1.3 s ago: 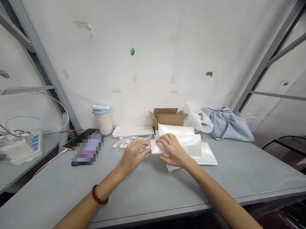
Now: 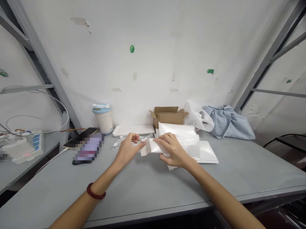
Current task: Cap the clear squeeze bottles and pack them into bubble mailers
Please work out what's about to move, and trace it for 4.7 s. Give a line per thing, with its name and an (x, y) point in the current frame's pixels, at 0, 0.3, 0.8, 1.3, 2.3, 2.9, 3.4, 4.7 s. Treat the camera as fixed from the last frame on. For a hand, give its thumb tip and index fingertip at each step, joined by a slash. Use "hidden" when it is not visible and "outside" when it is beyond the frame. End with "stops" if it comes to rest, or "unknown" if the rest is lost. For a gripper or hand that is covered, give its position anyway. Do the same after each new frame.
white bubble mailer: (175, 146) (167, 149) (167, 146) (175, 147) (189, 142) (187, 141) (188, 142) (184, 143)
long white cardboard strip: (134, 130) (134, 130) (134, 130) (134, 130) (134, 130) (134, 130) (134, 129) (146, 129)
left hand: (145, 142)/(141, 139) (148, 143)/(146, 152) (145, 137)/(148, 147) (150, 150)/(158, 143) (168, 138)/(167, 145) (143, 132)/(142, 131) (140, 130)/(142, 132) (141, 135)/(143, 132)
right hand: (161, 153)/(153, 142) (155, 163)/(154, 138) (161, 146)/(153, 144) (161, 149)/(157, 151) (167, 137)/(170, 142) (168, 136)/(170, 141) (168, 135)/(170, 143) (176, 135)/(167, 132)

